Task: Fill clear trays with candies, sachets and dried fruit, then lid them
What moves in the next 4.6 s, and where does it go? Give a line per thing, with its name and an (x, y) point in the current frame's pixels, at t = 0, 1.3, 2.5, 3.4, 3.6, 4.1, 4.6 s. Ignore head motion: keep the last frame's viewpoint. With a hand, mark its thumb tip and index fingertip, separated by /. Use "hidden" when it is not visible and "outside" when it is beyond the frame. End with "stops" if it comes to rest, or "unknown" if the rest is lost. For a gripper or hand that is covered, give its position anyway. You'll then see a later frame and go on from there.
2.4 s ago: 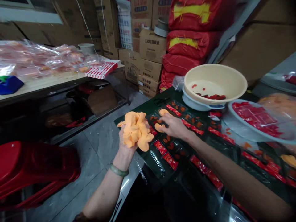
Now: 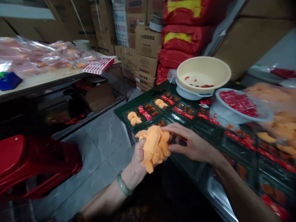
bunch of orange shrimp-shaped candies: (153, 147) (172, 152) (165, 152) (173, 181) (169, 176) (166, 163) (167, 168)
orange shrimp-shaped candy: (165, 142) (177, 114) stops
orange shrimp-shaped candy: hidden (172, 145) (185, 117) stops
orange shrimp-shaped candy: hidden hidden (169, 137) (145, 145) (148, 138) (155, 129) (155, 129)
orange shrimp-shaped candy: hidden hidden hidden hidden hidden (174, 148) (186, 131)
left hand: (146, 138)/(159, 134) (170, 141)/(180, 143) (164, 142)/(175, 142) (168, 166)/(176, 168) (164, 164)/(172, 165) (166, 152)/(170, 154) (166, 155)/(171, 159)
right hand: (168, 146)/(160, 130) (182, 149)/(174, 141) (175, 136)/(170, 128) (139, 135)/(145, 136) (146, 145)/(144, 137) (175, 146)/(167, 138) (184, 127)/(183, 129)

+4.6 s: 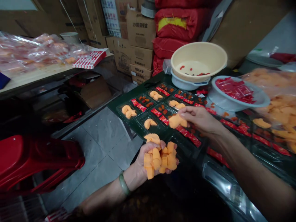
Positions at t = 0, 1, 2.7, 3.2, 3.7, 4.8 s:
bunch of orange shrimp-shaped candies: (159, 157) (161, 147) (198, 150) (199, 143) (202, 145) (179, 136)
orange shrimp-shaped candy: (178, 121) (153, 127) stops
orange shrimp-shaped candy: hidden hidden (206, 144) (211, 131) (235, 118) (203, 118)
left hand: (158, 145)/(162, 148) (161, 135)/(166, 135) (197, 135)/(204, 138) (192, 127)/(204, 131) (195, 129)/(202, 134) (177, 123)/(182, 127)
right hand: (176, 117)/(176, 119) (179, 141)/(168, 137) (209, 140)/(204, 143) (222, 125)/(218, 130) (247, 115)/(238, 118) (198, 129)/(197, 130)

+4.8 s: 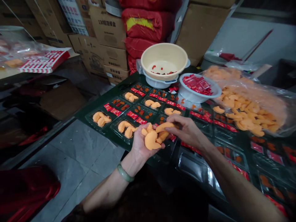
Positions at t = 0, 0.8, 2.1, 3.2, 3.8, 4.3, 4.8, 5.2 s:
bunch of orange shrimp-shaped candies: (153, 137) (127, 137) (142, 144) (167, 150) (175, 155) (205, 193) (200, 164) hidden
orange shrimp-shaped candy: (165, 126) (149, 142) hidden hidden (152, 141) stops
orange shrimp-shaped candy: hidden hidden (160, 147) hidden hidden (173, 152) stops
orange shrimp-shaped candy: hidden hidden hidden (201, 166) (188, 162) stops
orange shrimp-shaped candy: hidden hidden hidden hidden hidden (217, 187) (221, 181) (211, 175)
left hand: (150, 124)/(154, 127) (123, 125)/(127, 128) (138, 134)/(141, 137) (180, 154)/(181, 155) (191, 163)/(184, 163) (226, 211)/(215, 195) (201, 159)/(198, 153) (204, 169)/(199, 160)
right hand: (166, 127)/(166, 129) (153, 144)/(154, 146) (167, 140)/(165, 139) (198, 162)/(196, 167) (191, 160)/(190, 160) (232, 197)/(220, 183) (221, 174)/(220, 171) (205, 163)/(194, 158)

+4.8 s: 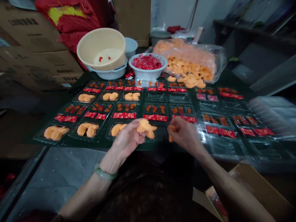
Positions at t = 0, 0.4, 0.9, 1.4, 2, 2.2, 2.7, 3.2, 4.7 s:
bunch of orange shrimp-shaped candies: hidden hidden hidden hidden hidden hidden (185, 80) (129, 139) (118, 113)
orange shrimp-shaped candy: (171, 133) (166, 132) (159, 132) stops
orange shrimp-shaped candy: hidden (149, 127) (179, 132) (179, 135) stops
orange shrimp-shaped candy: hidden hidden hidden hidden hidden hidden hidden (155, 135) (150, 96)
left hand: (142, 123)/(145, 120) (146, 129)/(146, 124) (159, 119)/(156, 118) (193, 87)/(192, 77) (196, 83)/(198, 80) (198, 78)/(199, 74) (193, 60)/(194, 63) (129, 121)/(135, 124) (115, 105)/(120, 103)
right hand: (170, 127)/(170, 126) (153, 125)/(150, 126) (183, 126)/(181, 129) (199, 100)/(198, 96) (223, 82)/(222, 83) (231, 79)/(229, 82) (204, 77)/(202, 77) (156, 131)/(158, 126) (161, 90)/(161, 90)

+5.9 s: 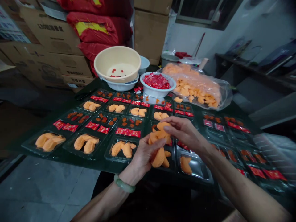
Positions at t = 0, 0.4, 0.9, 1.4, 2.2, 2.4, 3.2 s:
bunch of orange shrimp-shaped candies: (159, 145) (156, 147) (158, 146) (160, 149) (174, 153) (174, 154) (187, 154)
orange shrimp-shaped candy: (163, 126) (194, 115) (186, 118) (180, 120) stops
orange shrimp-shaped candy: hidden (163, 136) (165, 132) (194, 118) (187, 123) stops
orange shrimp-shaped candy: hidden hidden hidden hidden (185, 143) (206, 140) hidden
left hand: (165, 138)/(161, 137) (157, 136)/(161, 138) (160, 135)/(163, 136) (161, 134)/(164, 132) (177, 140)/(182, 137) (178, 141)/(183, 141) (188, 134)/(192, 144)
right hand: (164, 127)/(160, 125) (195, 115)/(193, 113) (175, 126)/(172, 119) (194, 119)/(198, 119) (186, 145)/(185, 150) (209, 138)/(205, 140) (207, 129)/(204, 127)

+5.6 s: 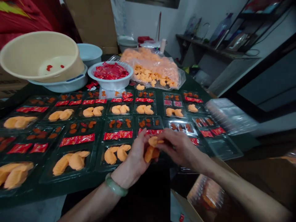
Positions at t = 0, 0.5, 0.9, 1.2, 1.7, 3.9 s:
orange shrimp-shaped candy: (155, 142) (202, 106) (200, 108) stops
orange shrimp-shaped candy: hidden (151, 149) (149, 139) (157, 145) (186, 159) hidden
left hand: (147, 130)/(157, 138) (157, 144)/(157, 134) (150, 135)/(151, 128) (156, 137)/(158, 133) (166, 151)/(166, 148) (155, 83)/(148, 76)
right hand: (158, 142)/(158, 144) (206, 102)/(206, 105) (195, 103)/(196, 103) (153, 158)/(153, 147) (185, 150)/(189, 157) unknown

